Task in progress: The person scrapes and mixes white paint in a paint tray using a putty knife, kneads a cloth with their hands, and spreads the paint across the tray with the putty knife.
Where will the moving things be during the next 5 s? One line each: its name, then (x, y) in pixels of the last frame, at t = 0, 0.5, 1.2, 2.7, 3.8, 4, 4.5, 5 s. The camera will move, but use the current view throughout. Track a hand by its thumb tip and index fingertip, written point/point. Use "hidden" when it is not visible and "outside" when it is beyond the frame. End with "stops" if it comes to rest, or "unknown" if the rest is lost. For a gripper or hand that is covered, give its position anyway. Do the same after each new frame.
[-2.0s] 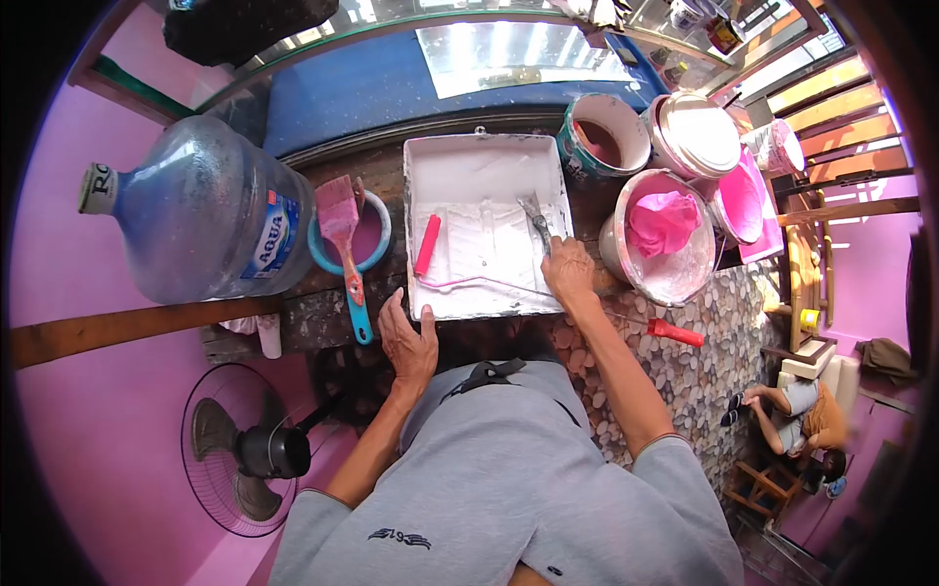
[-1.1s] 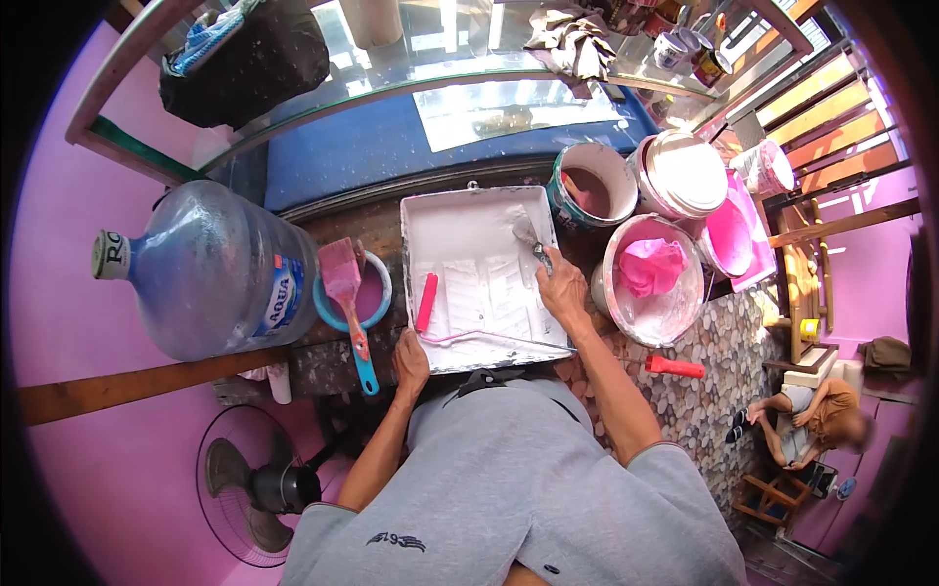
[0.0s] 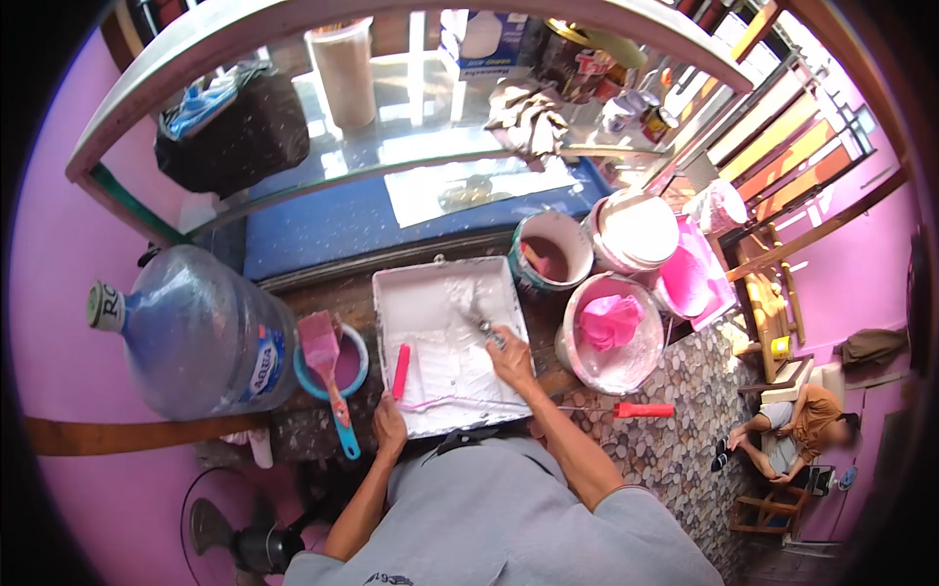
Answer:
metal putty knife with dark handle: (483, 324) (492, 318) (459, 328) (446, 324) (469, 329) (444, 337) (432, 321) (484, 325)
right hand: (488, 342)/(494, 327) (493, 335)/(500, 318) (472, 341)/(473, 329) (455, 340)/(457, 325) (477, 345)/(481, 333) (453, 352)/(453, 342) (444, 325)/(448, 334) (501, 336)/(497, 337)

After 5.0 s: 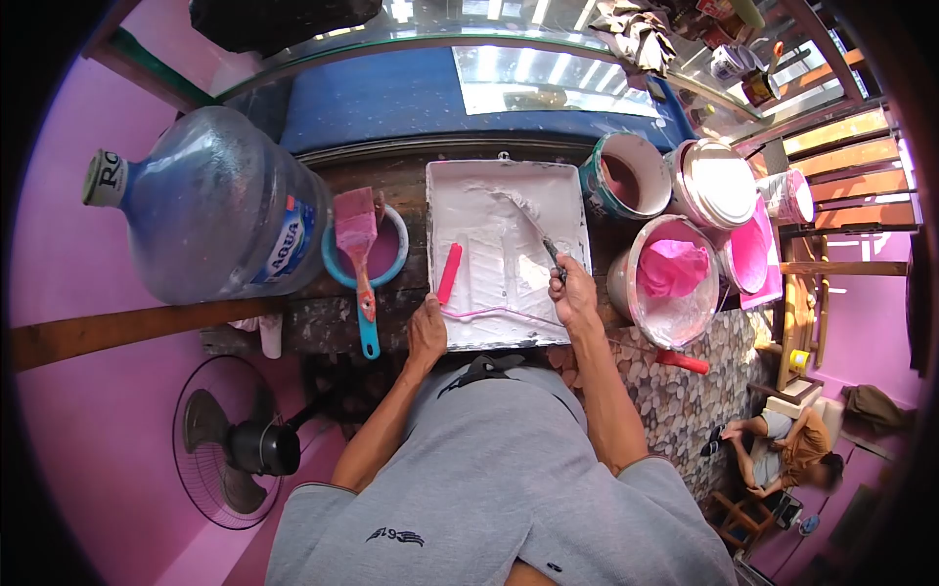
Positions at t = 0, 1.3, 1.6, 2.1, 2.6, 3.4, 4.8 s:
metal putty knife with dark handle: (543, 239) (547, 238) (535, 234) (528, 229) (507, 220) (513, 225) (535, 228)
right hand: (560, 255)/(555, 255) (560, 265)/(560, 249) (559, 260)/(551, 243) (555, 242)/(542, 231) (528, 227)/(521, 221) (540, 229)/(530, 226) (551, 247)/(544, 237)

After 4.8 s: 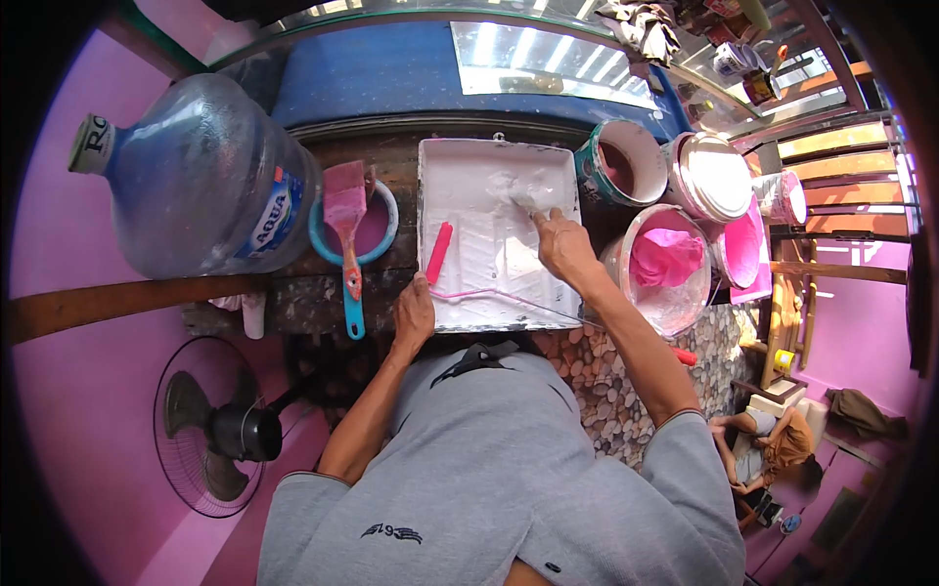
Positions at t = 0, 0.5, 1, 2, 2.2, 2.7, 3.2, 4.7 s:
metal putty knife with dark handle: (530, 209) (547, 213) (540, 224) (501, 219) (506, 210) (492, 210) (478, 207) (524, 205)
left hand: (419, 274)/(425, 281) (420, 275)/(427, 284) (424, 277)/(425, 284) (405, 331)/(398, 317) (361, 347)/(368, 347) (336, 348)/(326, 346) (322, 350)/(320, 349) (310, 349)/(310, 348)
right hand: (545, 229)/(538, 219) (551, 240)/(556, 222) (541, 246)/(550, 230) (510, 239)/(508, 230) (510, 233)/(509, 221) (499, 232)/(498, 220) (484, 225)/(484, 214) (529, 226)/(532, 216)

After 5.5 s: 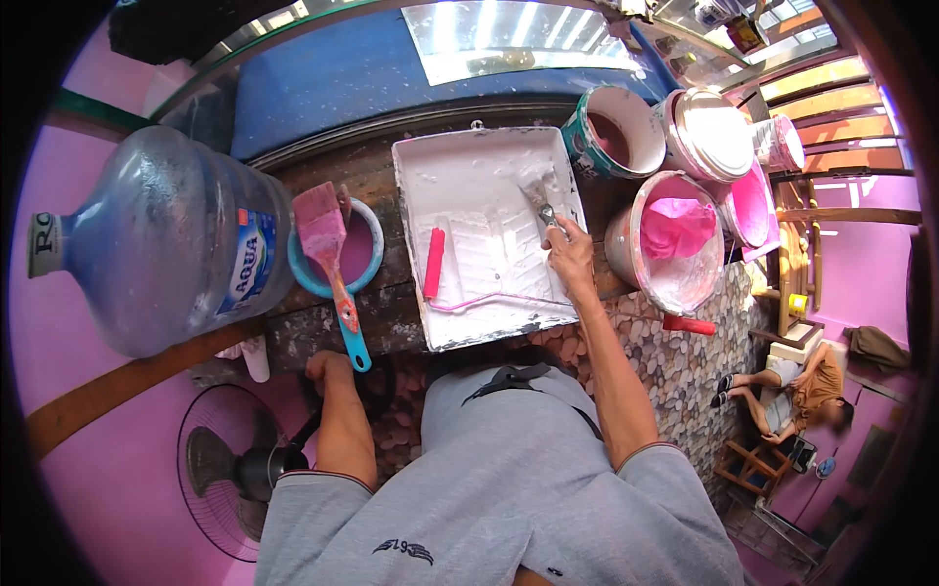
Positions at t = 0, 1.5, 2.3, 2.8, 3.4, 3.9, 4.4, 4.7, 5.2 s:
metal putty knife with dark handle: (543, 208) (478, 212) (475, 202) (465, 205) (466, 184) (452, 180) (454, 178) (450, 173) (492, 191)
left hand: (319, 375)/(324, 379) (340, 372)/(335, 377) (334, 380)/(332, 380) (334, 372)/(331, 375) (337, 376)/(333, 377) (338, 379)/(335, 379) (339, 383)/(336, 382) (338, 383)/(335, 383) (339, 375)/(337, 377)
right hand: (549, 229)/(549, 221) (489, 230)/(485, 219) (491, 226)/(489, 209) (485, 220)/(479, 215) (488, 193)/(486, 195) (473, 186)/(471, 191) (471, 178)/(474, 185) (465, 172)/(475, 175) (515, 202)/(514, 196)

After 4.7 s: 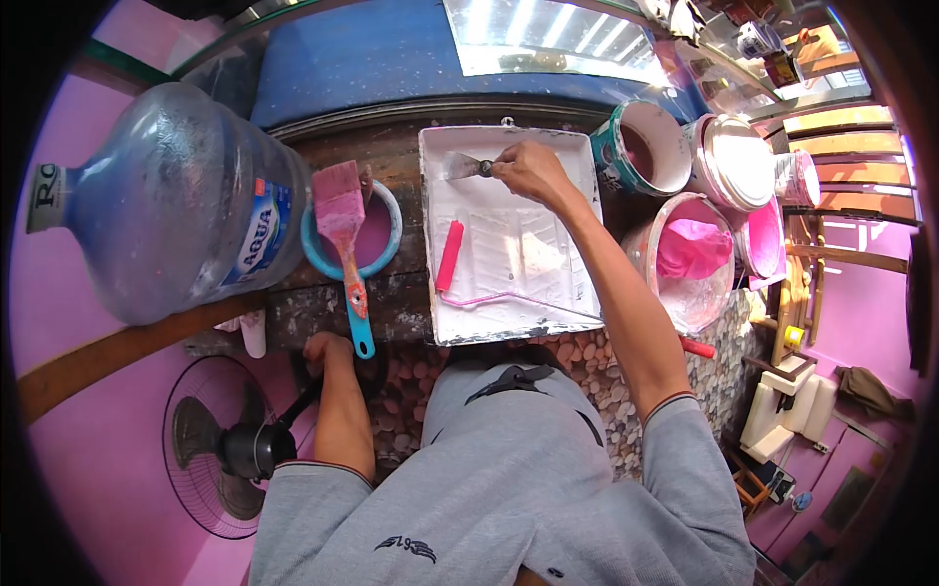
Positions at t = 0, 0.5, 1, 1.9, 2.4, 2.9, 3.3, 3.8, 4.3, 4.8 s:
metal putty knife with dark handle: (478, 167) (518, 191) (596, 210) (545, 226) (536, 220) (556, 237) (569, 260) (568, 268) (577, 272) (577, 272)
white paint-stained cloth: (232, 324) (232, 324) (232, 324) (232, 324) (232, 324) (232, 324) (232, 324) (232, 324) (221, 289) (224, 289)
left hand: (333, 365)/(330, 364) (335, 356)/(332, 359) (327, 366)/(325, 362) (324, 366)/(325, 363) (334, 345)/(333, 350) (338, 341)/(333, 347) (330, 326)/(331, 334) (247, 387)/(246, 380) (182, 302)/(205, 309) (181, 266)/(195, 277)
right hand: (494, 168)/(503, 172) (540, 204)/(539, 198) (599, 228)/(606, 215) (566, 265)/(566, 241) (561, 246)/(553, 225) (579, 270)/(574, 247) (582, 302)/(583, 275) (586, 305)/(599, 282) (572, 392)/(584, 381) (531, 446)/(542, 434)

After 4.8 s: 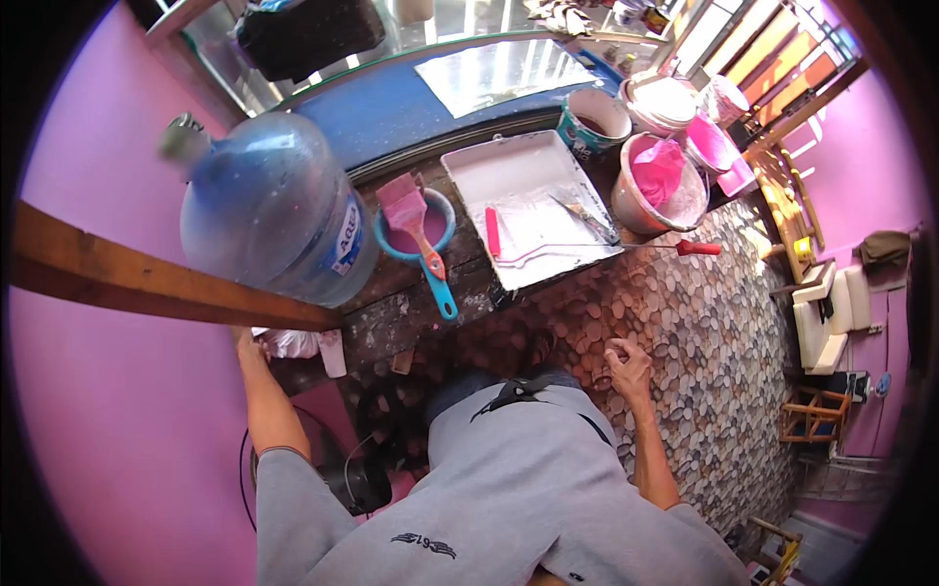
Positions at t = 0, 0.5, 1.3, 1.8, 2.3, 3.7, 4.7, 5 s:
white paint-stained cloth: (288, 343) (284, 355) (547, 304) (698, 220) (656, 226) (607, 196) (604, 196) (613, 189)
left hand: (244, 321)/(258, 331) (257, 358)/(260, 370) (583, 309)/(576, 300) (741, 251)/(723, 214) (678, 256)/(644, 224) (620, 185)/(617, 183) (639, 218)/(605, 202) (612, 179)/(583, 178)
right hand: (611, 350)/(616, 340) (591, 349)/(591, 334) (595, 343)/(552, 257) (678, 303)/(665, 262) (682, 233)/(660, 198) (623, 195)/(602, 178) (614, 193)/(606, 188) (624, 177)/(615, 174)

